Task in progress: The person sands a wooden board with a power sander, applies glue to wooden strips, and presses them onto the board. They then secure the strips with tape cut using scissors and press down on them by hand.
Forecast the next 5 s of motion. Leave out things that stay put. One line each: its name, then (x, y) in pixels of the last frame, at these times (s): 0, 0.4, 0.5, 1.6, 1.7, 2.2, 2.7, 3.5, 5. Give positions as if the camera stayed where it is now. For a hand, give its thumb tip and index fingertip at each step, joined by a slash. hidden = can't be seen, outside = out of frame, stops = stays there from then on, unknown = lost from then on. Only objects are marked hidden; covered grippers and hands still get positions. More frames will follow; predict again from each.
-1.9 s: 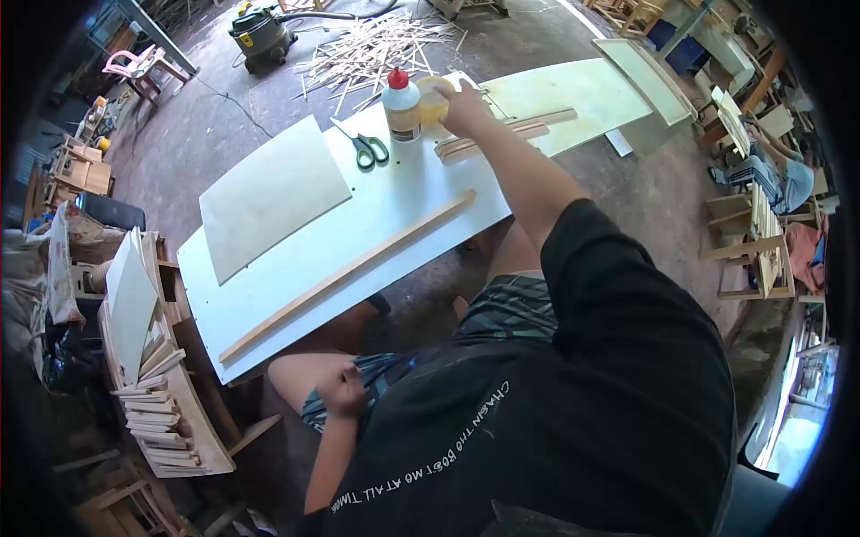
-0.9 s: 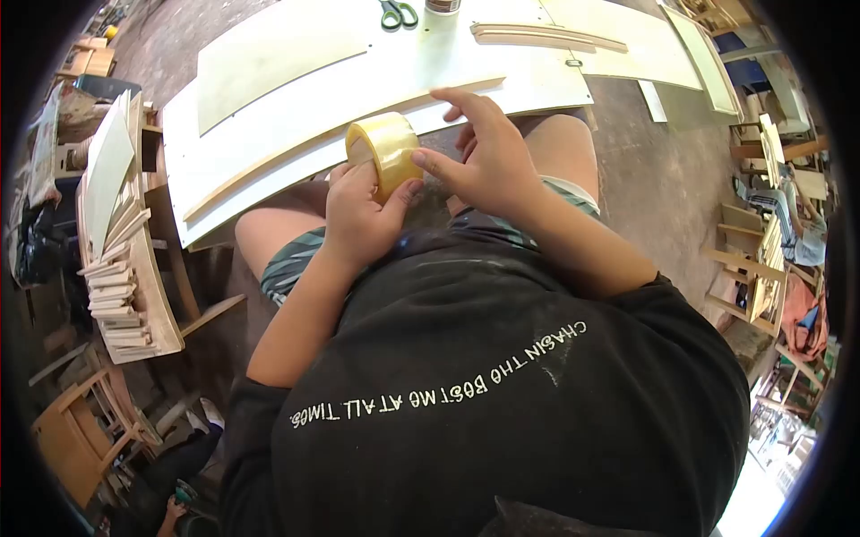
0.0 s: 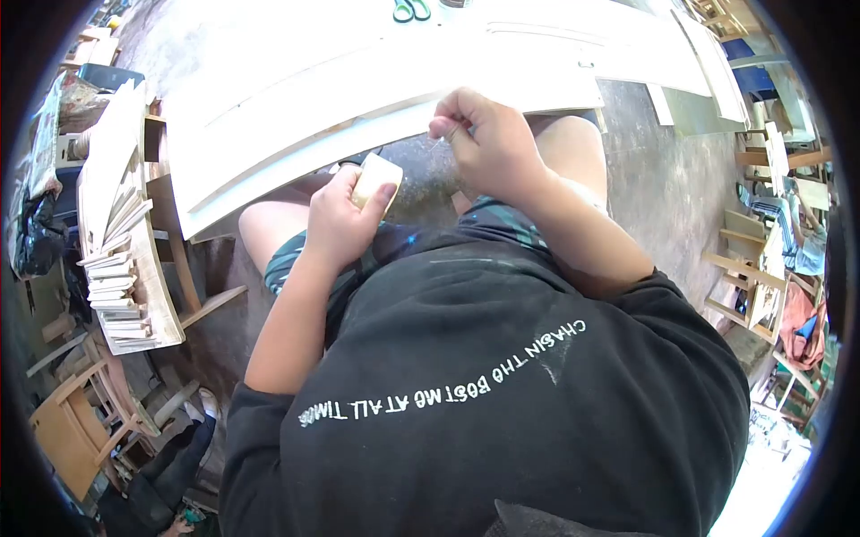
roll of clear yellowish tape: (378, 183) (386, 194) (388, 186) (313, 205) (313, 198) (315, 171) (326, 184) (246, 166) (175, 128)
green-handled scissors: (408, 8) (408, 8) (408, 8) (414, 11) (437, 43) (432, 175) (421, 167) (449, 147) (417, 136)
left hand: (391, 184)/(369, 182) (385, 173)/(384, 177) (385, 166)/(385, 171) (323, 160)/(320, 170) (322, 152)/(320, 160) (326, 115)/(325, 124) (327, 129)/(330, 139) (248, 114)/(244, 122) (321, 80)/(331, 81)
right hand: (437, 123)/(438, 123) (438, 129)/(447, 130) (435, 123)/(446, 122) (428, 29)/(425, 27) (449, 70)/(439, 71) (438, 214)/(438, 207) (420, 197)/(432, 201) (440, 172)/(453, 177) (427, 174)/(446, 155)

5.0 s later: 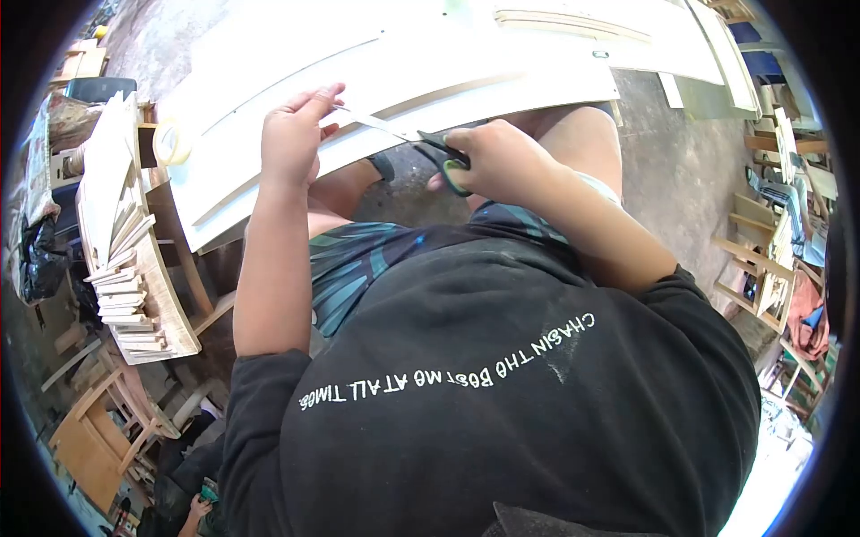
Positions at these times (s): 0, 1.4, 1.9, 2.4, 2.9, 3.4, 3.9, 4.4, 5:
green-handled scissors: (430, 148) (433, 26) stops
piece of clear tape: (344, 107) (351, 117) (350, 109) (359, 113) (361, 114) (365, 117) stops
left hand: (321, 87)/(331, 86) (340, 131)/(341, 124) (339, 121)/(341, 113) (344, 116)/(330, 115) (346, 117)/(336, 124) (348, 123)/(336, 125) (350, 124)/(342, 121) (350, 121)/(356, 116) (356, 127)/(346, 115)
right hand: (442, 185)/(460, 162) (356, 108)/(367, 107) (354, 99)/(367, 99) (367, 103)/(378, 101) (372, 105)/(382, 101) (375, 109)/(383, 102) (375, 104)/(384, 95) (377, 111)/(367, 110) (375, 119)/(381, 111)

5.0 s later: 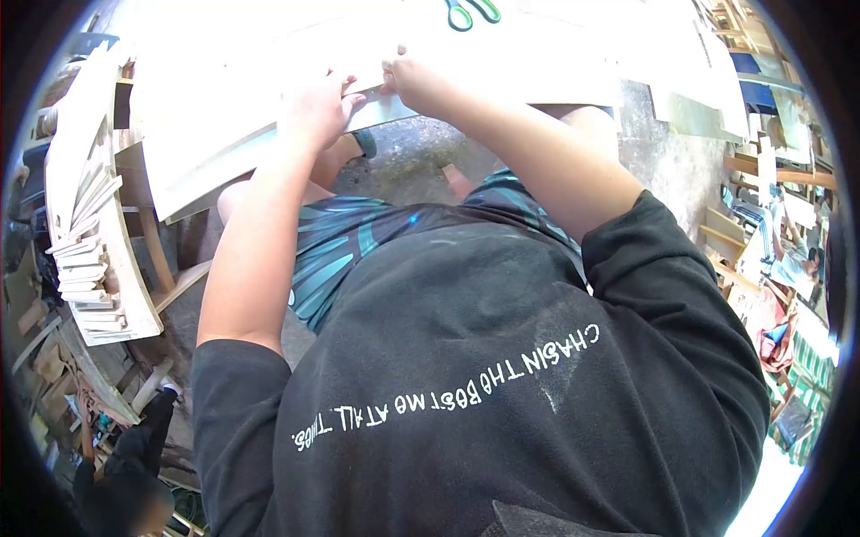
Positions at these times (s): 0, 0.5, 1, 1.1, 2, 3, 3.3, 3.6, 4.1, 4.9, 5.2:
long wooden strip: (359, 93) (361, 89) (362, 92) (359, 91) (357, 68) (355, 73) (330, 75) (338, 70) (396, 55) (374, 62) (373, 63)
piece of clear tape: (372, 89) (374, 87) (376, 89) (371, 89) (363, 73) (362, 76) (361, 71) (361, 71) hidden hidden hidden
left hand: (360, 94)/(350, 80) (363, 94)/(359, 81) (365, 97)/(355, 86) (367, 96)/(355, 84) (357, 79)/(353, 66) (356, 84)/(340, 69) (279, 110)/(257, 104) (218, 129)/(203, 123) (373, 78)/(366, 54) (363, 78)/(357, 61) (360, 78)/(356, 61)
right hand: (380, 88)/(387, 81) (388, 88)/(377, 80) (384, 91)/(384, 82) (383, 91)/(383, 79) (368, 75)/(365, 64) (377, 78)/(376, 52) (464, 78)/(462, 51) (522, 47)/(531, 35) (524, 46)/(524, 35) (566, 14)/(561, 10) (569, 8)/(562, 3)

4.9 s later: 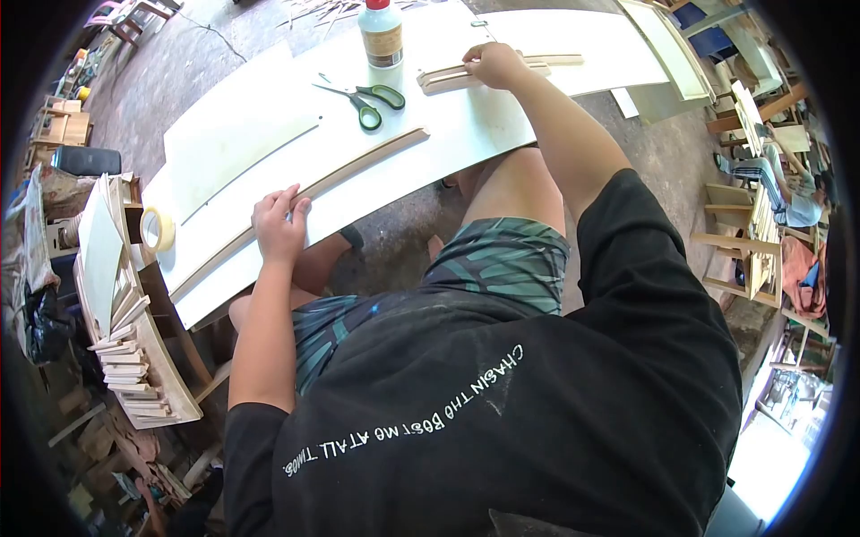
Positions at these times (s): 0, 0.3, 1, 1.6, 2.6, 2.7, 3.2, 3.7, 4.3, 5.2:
long wooden strip: (298, 196) (299, 196) (288, 216) stops
shorter wooden strip: (503, 63) (500, 61) (498, 114) (472, 123) (457, 129) (457, 127) (457, 126) (466, 122) (463, 122) (457, 123)
left hand: (306, 201)/(297, 188) (304, 201)/(297, 188) (289, 219)/(283, 207) (277, 211)/(273, 203) (283, 217)/(276, 209) stops
right hand: (468, 66)/(465, 62) (467, 59)/(462, 56) (466, 119)/(448, 112) (448, 133)/(446, 123) (437, 137)/(441, 122) (437, 136)/(442, 112) (436, 135)/(447, 95) (496, 113)/(495, 94) (478, 118)/(478, 101) (473, 122)/(474, 104)

